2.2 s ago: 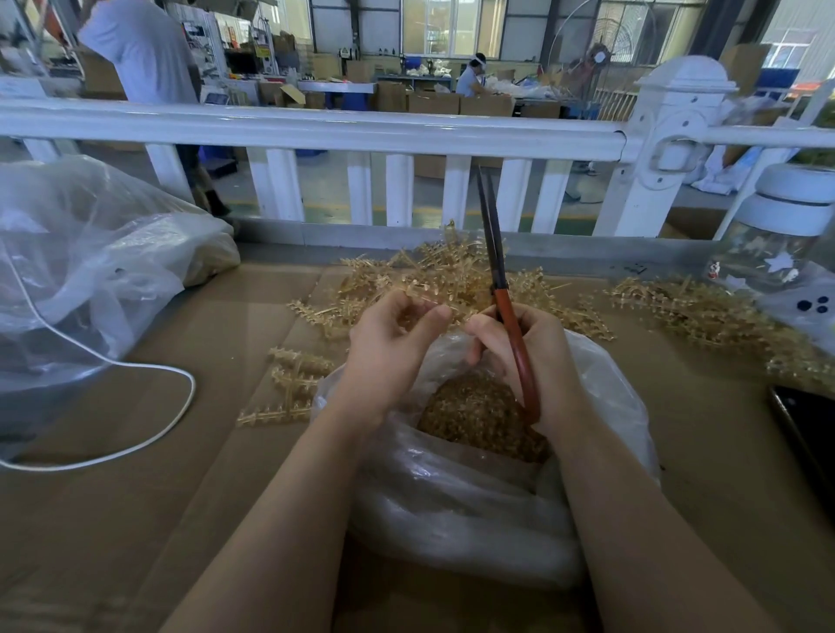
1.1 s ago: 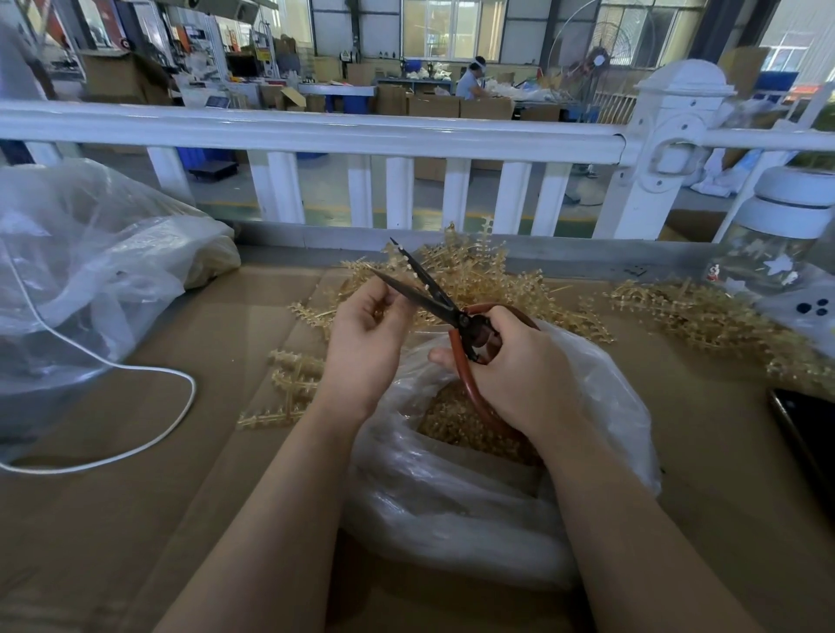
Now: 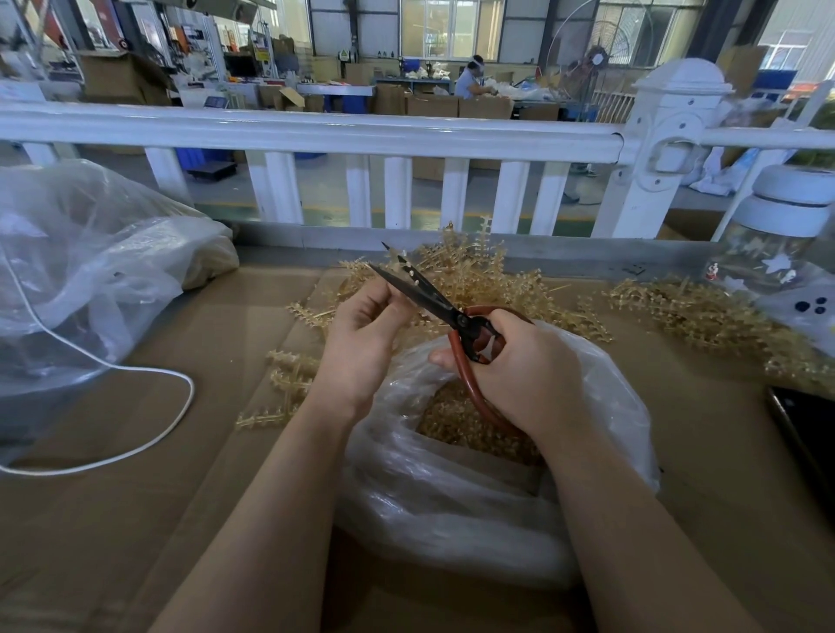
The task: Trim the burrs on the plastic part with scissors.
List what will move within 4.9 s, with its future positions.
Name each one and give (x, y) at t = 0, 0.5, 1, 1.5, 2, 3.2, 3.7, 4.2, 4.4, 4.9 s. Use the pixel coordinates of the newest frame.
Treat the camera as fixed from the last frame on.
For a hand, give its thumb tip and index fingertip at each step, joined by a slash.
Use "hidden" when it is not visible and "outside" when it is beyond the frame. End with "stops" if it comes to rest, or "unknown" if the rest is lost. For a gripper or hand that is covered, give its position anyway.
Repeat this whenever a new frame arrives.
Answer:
scissors with red handles: (463, 324) (463, 324) (464, 321) (464, 321) (465, 321) (494, 300) (463, 322) stops
golden plastic sprig: (407, 298) (409, 308) (408, 297) (409, 297) (412, 312) (419, 304) (415, 319) stops
left hand: (416, 298)/(432, 298) (414, 301)/(427, 304) (411, 300)/(419, 305) (414, 300)/(417, 311) (405, 296)/(408, 303) (411, 300)/(414, 306) (410, 310)/(423, 304) (421, 307)/(432, 304) (421, 306)/(430, 303) (419, 311)/(430, 311)
right hand: (428, 350)/(465, 340) (429, 350)/(464, 339) (435, 345)/(470, 334) (433, 346)/(471, 341) (434, 346)/(470, 336) (460, 319)/(504, 325) (433, 345)/(477, 337) (432, 347)/(475, 339) stops

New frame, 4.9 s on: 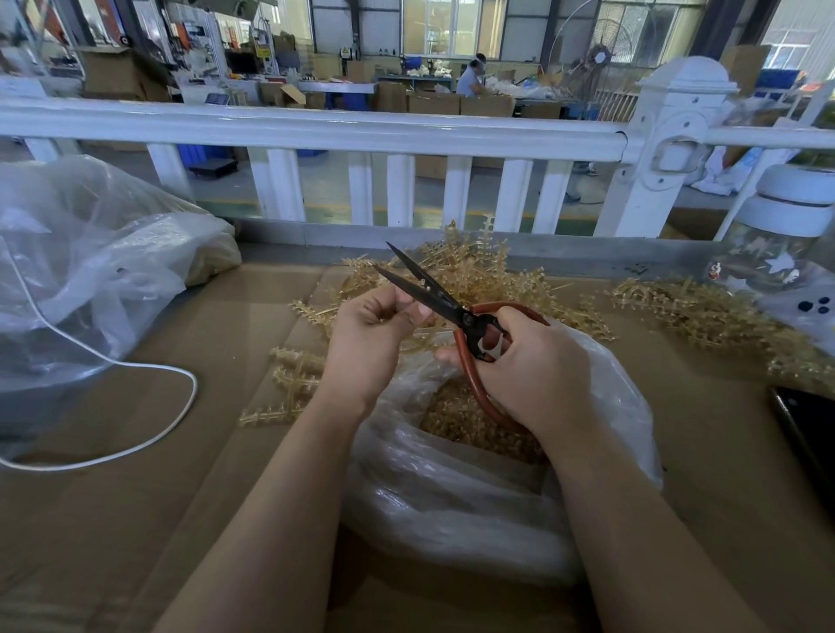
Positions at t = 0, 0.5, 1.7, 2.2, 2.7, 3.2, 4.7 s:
scissors with red handles: (466, 320) (466, 319) (466, 321) (468, 317) (479, 306) (551, 277) (467, 314)
golden plastic sprig: (419, 315) (419, 310) (418, 310) (418, 309) (441, 323) (465, 302) (416, 278)
left hand: (424, 309)/(435, 309) (410, 293)/(425, 294) (416, 294)/(427, 295) (411, 290)/(422, 291) (450, 310)/(449, 301) (461, 339)/(451, 313) (424, 295)/(434, 293)
right hand: (437, 342)/(480, 342) (438, 344)/(475, 339) (433, 348)/(465, 335) (434, 347)/(468, 342) (452, 334)/(458, 340) (506, 290)/(501, 299) (442, 336)/(468, 326)

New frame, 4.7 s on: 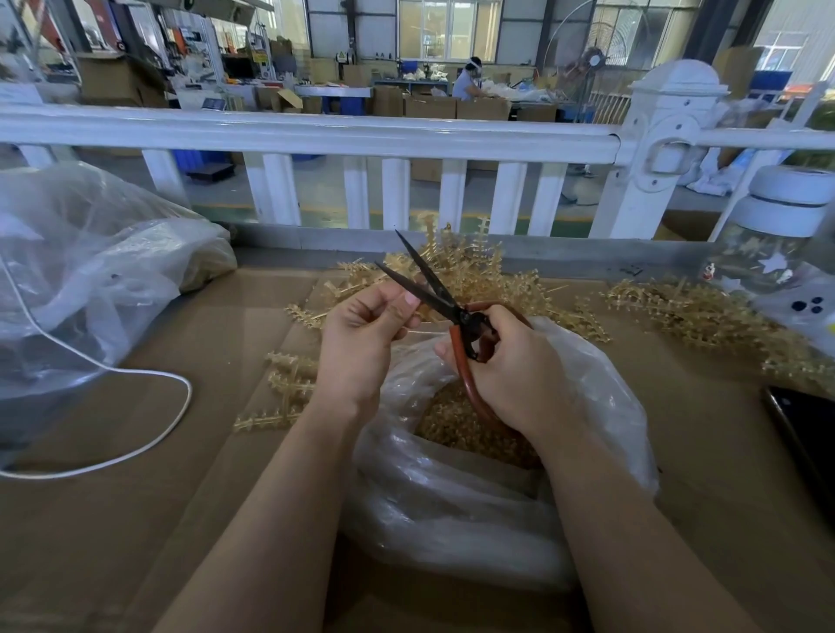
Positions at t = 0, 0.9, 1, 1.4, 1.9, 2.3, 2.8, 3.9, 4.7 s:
scissors with red handles: (461, 317) (461, 320) (461, 320) (464, 320) (462, 321) (472, 307) (481, 302) (460, 317) (460, 315)
golden plastic sprig: (408, 282) (397, 276) (397, 276) (384, 278) (389, 278) (404, 285) (414, 290) (403, 319) (407, 314)
left hand: (416, 299)/(427, 297) (410, 296)/(416, 296) (410, 298)/(415, 294) (413, 300)/(418, 293) (413, 302)/(419, 297) (425, 311)/(426, 312) (442, 314)/(437, 305) (412, 301)/(418, 311) (413, 291)/(420, 309)
right hand: (435, 339)/(462, 329) (433, 341)/(469, 342) (432, 340)/(470, 343) (433, 343)/(472, 344) (432, 344)/(470, 348) (440, 325)/(456, 345) (454, 331)/(457, 331) (427, 346)/(478, 338) (431, 341)/(477, 345)

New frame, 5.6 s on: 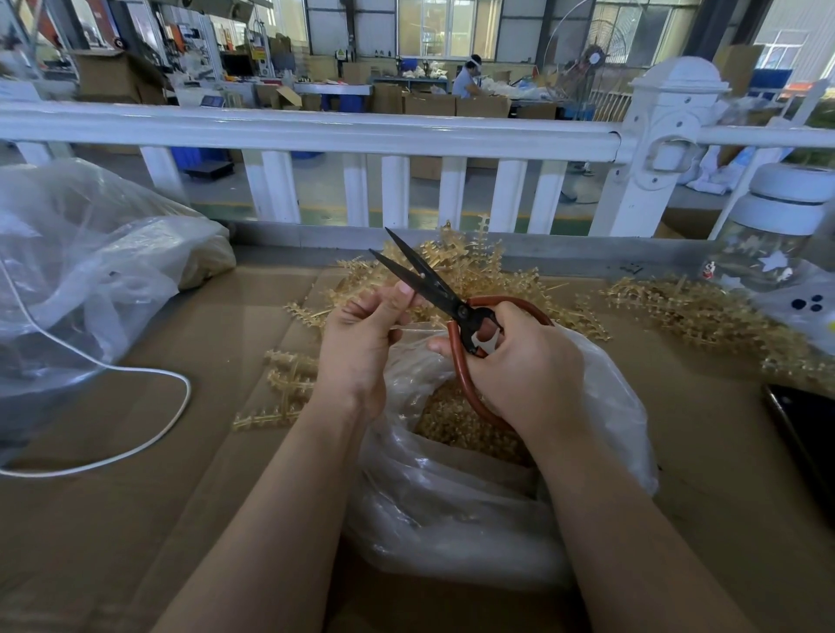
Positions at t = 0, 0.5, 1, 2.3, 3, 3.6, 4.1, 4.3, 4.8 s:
golden plastic sprig: (404, 307) (397, 308) (404, 299) (410, 294) (407, 299) (413, 301) (415, 300) stops
left hand: (412, 287)/(414, 296) (406, 297)/(402, 284) (416, 299)/(412, 299) (406, 289)/(412, 285) (409, 294)/(408, 293) (415, 296)/(421, 294) (417, 288)/(415, 294) (424, 301)/(427, 300) (424, 291)/(433, 292)

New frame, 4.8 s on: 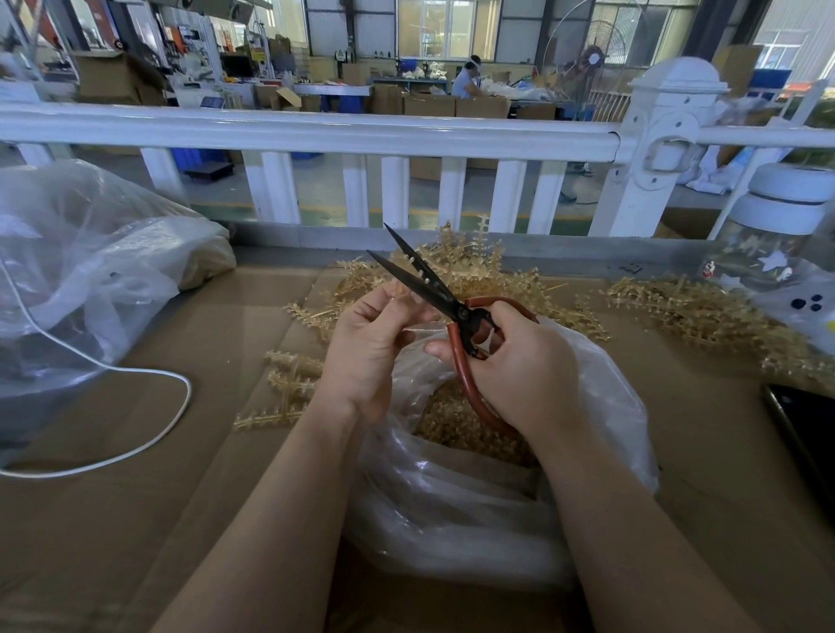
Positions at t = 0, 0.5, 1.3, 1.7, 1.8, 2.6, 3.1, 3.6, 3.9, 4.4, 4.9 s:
scissors with red handles: (461, 313) (464, 313) (464, 314) (463, 315) (463, 317) (461, 314) (471, 307) (482, 302) (469, 309) (480, 301) (473, 301)
golden plastic sprig: (420, 300) (423, 299) (439, 285) (437, 288) (440, 287) (442, 287) (439, 291) (431, 293) (415, 294) (418, 285) (422, 281)
left hand: (424, 291)/(432, 292) (410, 285)/(419, 284) (417, 293)/(417, 285) (409, 288)/(417, 287) (411, 291)/(418, 290) (419, 294)/(423, 290) (417, 289)/(421, 286) (410, 289)/(409, 279) (385, 281)/(383, 267) (400, 289)/(397, 277) (431, 301)/(425, 291)
right hand: (426, 342)/(467, 334) (430, 342)/(473, 337) (431, 343)/(480, 349) (432, 343)/(480, 350) (433, 344)/(490, 354) (431, 344)/(489, 357) (440, 334)/(482, 348) (445, 323)/(490, 342) (440, 335)/(476, 345) (447, 317)/(459, 341) (434, 347)/(444, 335)

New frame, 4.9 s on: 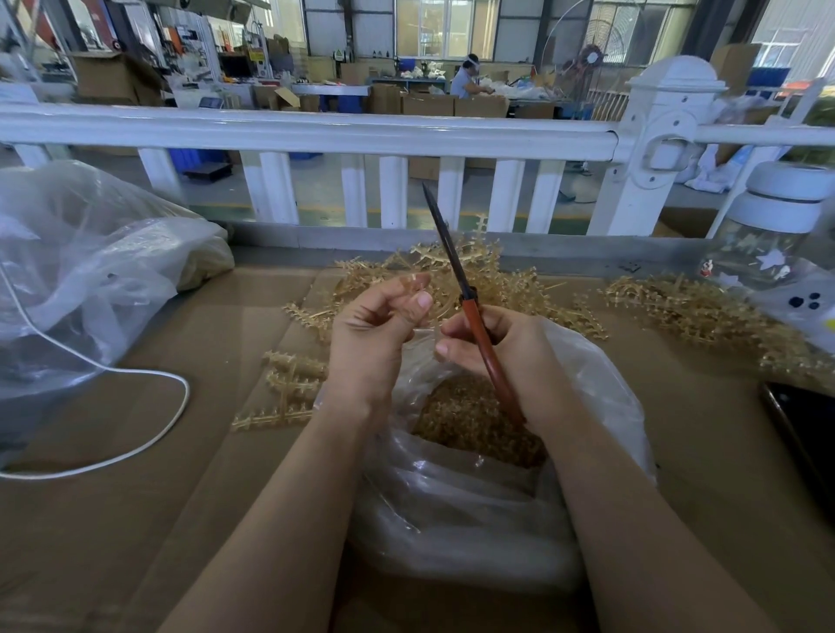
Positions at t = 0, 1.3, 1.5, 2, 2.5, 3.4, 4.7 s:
scissors with red handles: (471, 300) (465, 307) (456, 318) stops
golden plastic sprig: (420, 281) (357, 284) (362, 285) (355, 281) (355, 280) (365, 272) (375, 272)
left hand: (429, 300)/(423, 291) (408, 297)/(402, 286) (403, 295)/(401, 286) (402, 298)/(402, 289) (398, 296)/(401, 287) (408, 307)/(419, 311) (404, 306)/(417, 311)
right hand: (432, 346)/(442, 334) (434, 335)/(458, 328) (424, 349)/(455, 334) (422, 353)/(456, 339) (423, 354)/(460, 343) (426, 347)/(464, 330) (427, 345)/(469, 339)

